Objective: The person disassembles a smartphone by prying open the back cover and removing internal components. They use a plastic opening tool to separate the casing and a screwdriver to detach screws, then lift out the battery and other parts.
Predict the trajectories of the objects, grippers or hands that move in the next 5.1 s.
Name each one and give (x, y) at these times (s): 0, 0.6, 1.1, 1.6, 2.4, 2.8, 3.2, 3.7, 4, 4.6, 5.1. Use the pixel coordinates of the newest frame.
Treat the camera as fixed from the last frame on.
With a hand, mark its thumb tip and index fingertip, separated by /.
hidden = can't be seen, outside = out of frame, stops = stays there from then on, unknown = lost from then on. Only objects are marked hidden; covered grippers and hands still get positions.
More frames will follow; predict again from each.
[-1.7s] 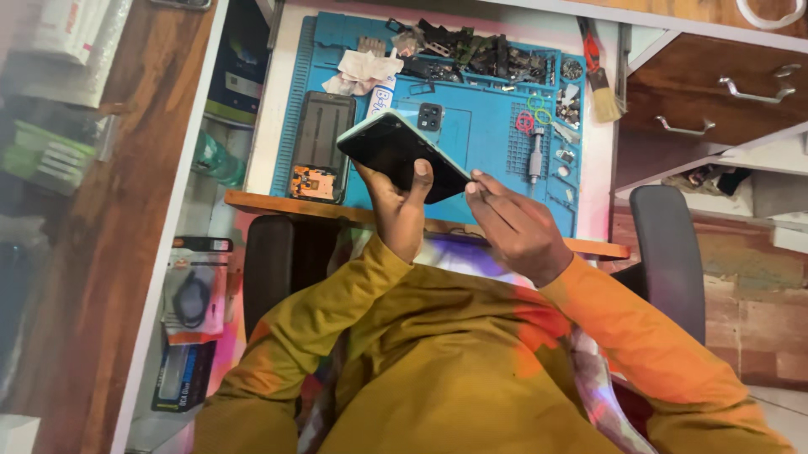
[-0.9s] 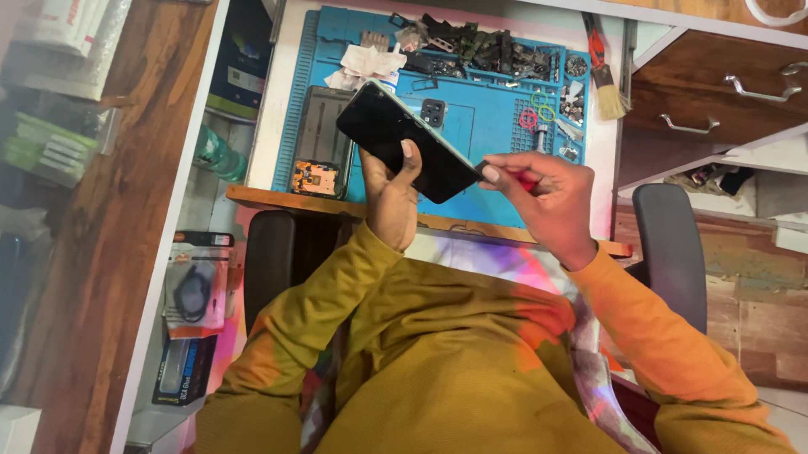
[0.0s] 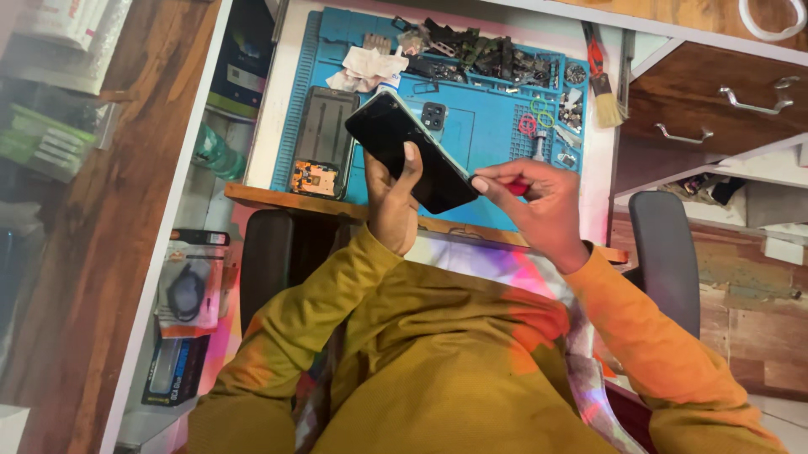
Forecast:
smartphone body with black screen: (410, 151) (419, 153) (429, 161) (426, 164) (422, 164) (429, 172) (430, 172) (434, 179) (451, 192) (458, 192) (459, 188)
red and black pry tool: (505, 187) (511, 184) (483, 181) (479, 182) (472, 184) (479, 185) (497, 185) (520, 184) (517, 198) (521, 192) (524, 188)
left hand: (413, 146)/(400, 120) (428, 153)/(408, 119) (442, 160)/(420, 129) (448, 167)/(424, 135) (448, 170)/(411, 128) (460, 185)/(425, 138) (468, 192)/(438, 135) (465, 201)/(434, 135) (485, 224)/(459, 159) (501, 215)/(447, 157) (495, 214)/(447, 151)
right hand: (478, 184)/(479, 171) (493, 180)/(499, 162) (485, 189)/(490, 173) (478, 196)/(486, 200) (477, 191)/(480, 180) (484, 187)/(488, 179) (476, 194)/(480, 182) (506, 180)/(504, 161) (498, 194)/(500, 177) (498, 198)/(513, 201) (506, 185)/(514, 177)

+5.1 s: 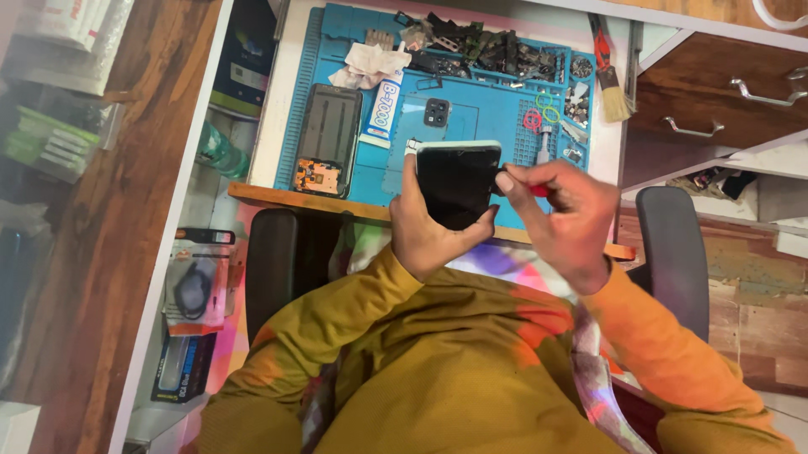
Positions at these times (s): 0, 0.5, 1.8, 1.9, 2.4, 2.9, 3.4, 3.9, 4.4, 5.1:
smartphone body with black screen: (457, 185) (462, 197) (468, 189) (467, 190) (480, 193) (479, 193) (491, 197) (503, 156) (438, 128) (418, 135)
red and black pry tool: (523, 184) (526, 186) hidden hidden (519, 172) (518, 169) (517, 166) (540, 134) (563, 102) (519, 158)
left hand: (493, 211)/(444, 147) (488, 230)/(452, 141) (469, 218)/(449, 127) (467, 218)/(451, 130) (467, 230)/(472, 132) (462, 230)/(469, 129) (461, 236)/(487, 134) (480, 206)/(515, 96) (457, 165)/(422, 42) (394, 107)/(438, 52)
right hand: (504, 182)/(513, 173) (504, 186)/(506, 171) (522, 178)/(530, 177) (527, 180)/(526, 173) (536, 166)/(519, 153) (550, 173)/(530, 153) (526, 166)/(528, 147) (535, 135)/(534, 130) (571, 99)/(567, 88) (498, 161)/(499, 144)

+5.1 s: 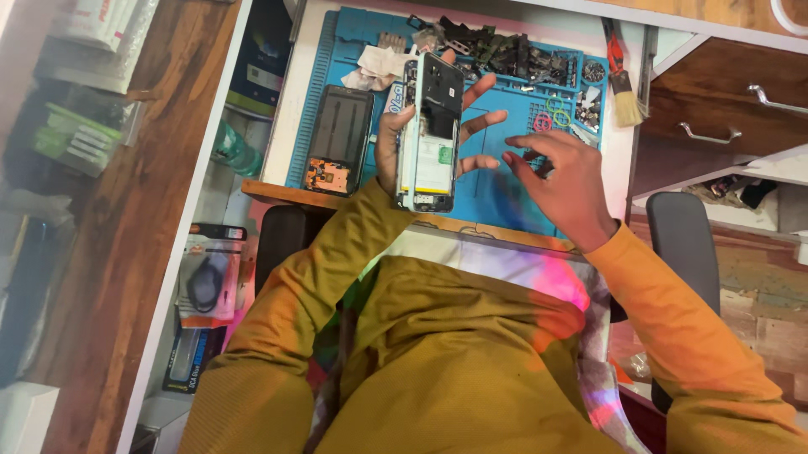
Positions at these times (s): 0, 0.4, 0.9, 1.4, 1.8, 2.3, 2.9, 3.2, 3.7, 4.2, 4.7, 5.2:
smartphone body with black screen: (429, 132) (454, 157) (480, 164) (480, 166) (479, 166) (478, 166) (461, 167) (448, 154) (386, 120) (335, 102) (343, 101) (429, 138)
light teal phone housing frame: (427, 130) (478, 158) (518, 167) (519, 167) (519, 167) (512, 167) (502, 171) (505, 166) (489, 159) (413, 144) (407, 143) (411, 176)
white phone battery with yellow edges: (434, 165) (449, 188) hidden hidden hidden hidden hidden (447, 169) (389, 131) (341, 109) (347, 109) (429, 155)
left hand: (406, 105)/(450, 51) (466, 157)/(481, 86) (491, 185)/(495, 89) (488, 194)/(498, 95) (488, 190)/(496, 99) (493, 185)/(496, 100) (481, 168)/(491, 89) (417, 99)/(486, 84) (351, 72)/(391, 38) (290, 66)/(324, 31) (300, 63)/(333, 31) (390, 96)/(430, 50)
right hand: (509, 159)/(510, 142) (505, 161)/(523, 104) (501, 163)/(505, 151) (498, 173)/(503, 162) (498, 177)/(503, 163) (499, 176)/(504, 163) (530, 144)/(525, 117) (541, 133)/(547, 98) (524, 131)/(525, 100) (455, 114)/(459, 94) (451, 112)/(456, 99) (462, 188)/(446, 161)

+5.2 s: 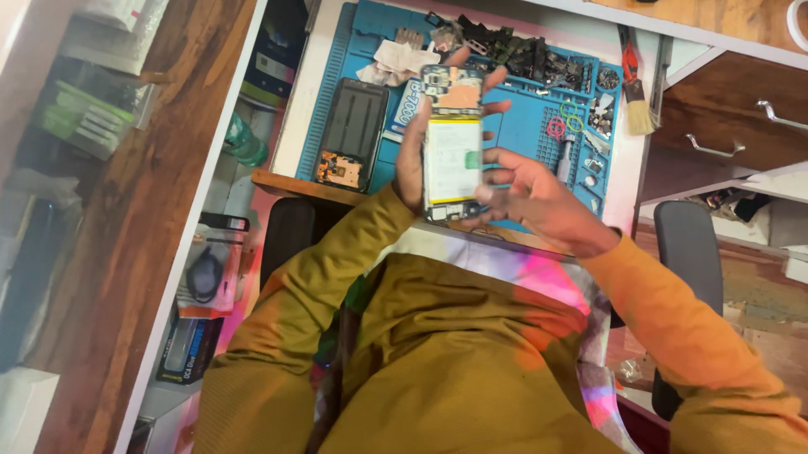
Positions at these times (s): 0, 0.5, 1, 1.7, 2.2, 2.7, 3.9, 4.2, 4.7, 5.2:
smartphone body with black screen: (453, 144) (490, 152) (485, 155) (479, 159) (477, 171) stops
white phone battery with yellow edges: (452, 161) (487, 167) (484, 173) (480, 175) (481, 186) stops
left hand: (418, 100)/(460, 56) (448, 105)/(442, 82) (481, 145)/(492, 124) (473, 127)/(477, 118) (419, 114)/(507, 106) (422, 123)/(497, 112) (413, 117)/(493, 110) (413, 114)/(505, 109) (423, 123)/(499, 122) (415, 117)/(498, 107)
right hand: (484, 196)/(467, 168) (502, 205)/(501, 172) (497, 208)/(494, 172) (494, 208)/(494, 166) (493, 206)/(504, 171) (495, 194)/(509, 181) (538, 178)/(511, 183) (521, 181)/(508, 182) (514, 204)/(519, 194) (509, 189)/(519, 179)

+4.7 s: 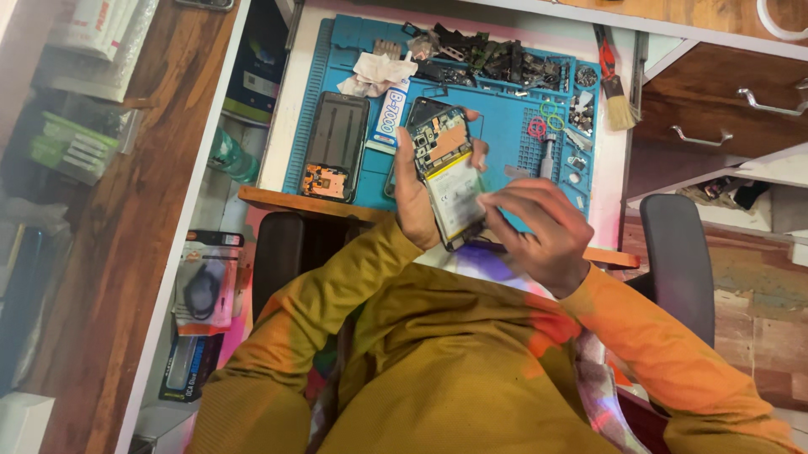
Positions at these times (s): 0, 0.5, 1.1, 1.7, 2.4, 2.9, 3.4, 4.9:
smartphone body with black screen: (449, 178) (447, 176) (448, 177) (457, 165) (484, 144) (493, 143) (463, 124) (437, 129)
white phone battery with yellow edges: (456, 195) (453, 192) (452, 194) (462, 182) (481, 162) (488, 167) (462, 172) (490, 166)
left hand: (394, 129)/(469, 123) (385, 123)/(466, 109) (392, 132)/(467, 120) (410, 121)/(485, 123) (461, 96)/(514, 117) (470, 116)/(515, 124) (428, 94)/(484, 95) (377, 62)/(474, 71)
right hand: (487, 204)/(490, 194) (483, 189)/(491, 178) (482, 190)/(487, 183) (482, 172)/(492, 176) (491, 169)/(510, 167) (499, 176)/(514, 179) (478, 200)/(489, 203) (505, 163)/(508, 154)

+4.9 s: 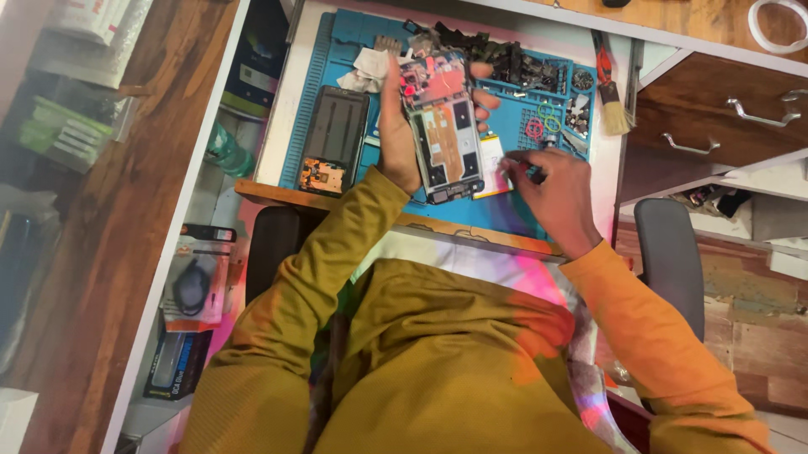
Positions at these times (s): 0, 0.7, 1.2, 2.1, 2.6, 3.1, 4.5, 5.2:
smartphone body with black screen: (442, 127) (494, 165) (487, 173) (485, 178) (484, 187) (478, 183) (469, 178) (473, 184)
white phone battery with yellow edges: (492, 166) (466, 147) (466, 147) (466, 147) hidden hidden hidden hidden
clear plastic battery film: hidden hidden hidden hidden hidden (495, 196) (478, 194) (491, 183)
left hand: (384, 58)/(481, 70) (467, 143)/(520, 148) (447, 138)/(511, 147) (452, 155)/(509, 152) (487, 162)/(504, 156) (453, 152)/(484, 144) (454, 136)/(483, 135) (449, 131)/(480, 132)
right hand: (508, 164)/(510, 155) (482, 207)/(487, 201) (480, 202)/(487, 203) (470, 218)/(496, 204) (483, 208)/(491, 212) (513, 191)/(514, 209) (480, 221)/(491, 223) (498, 212)/(510, 230)

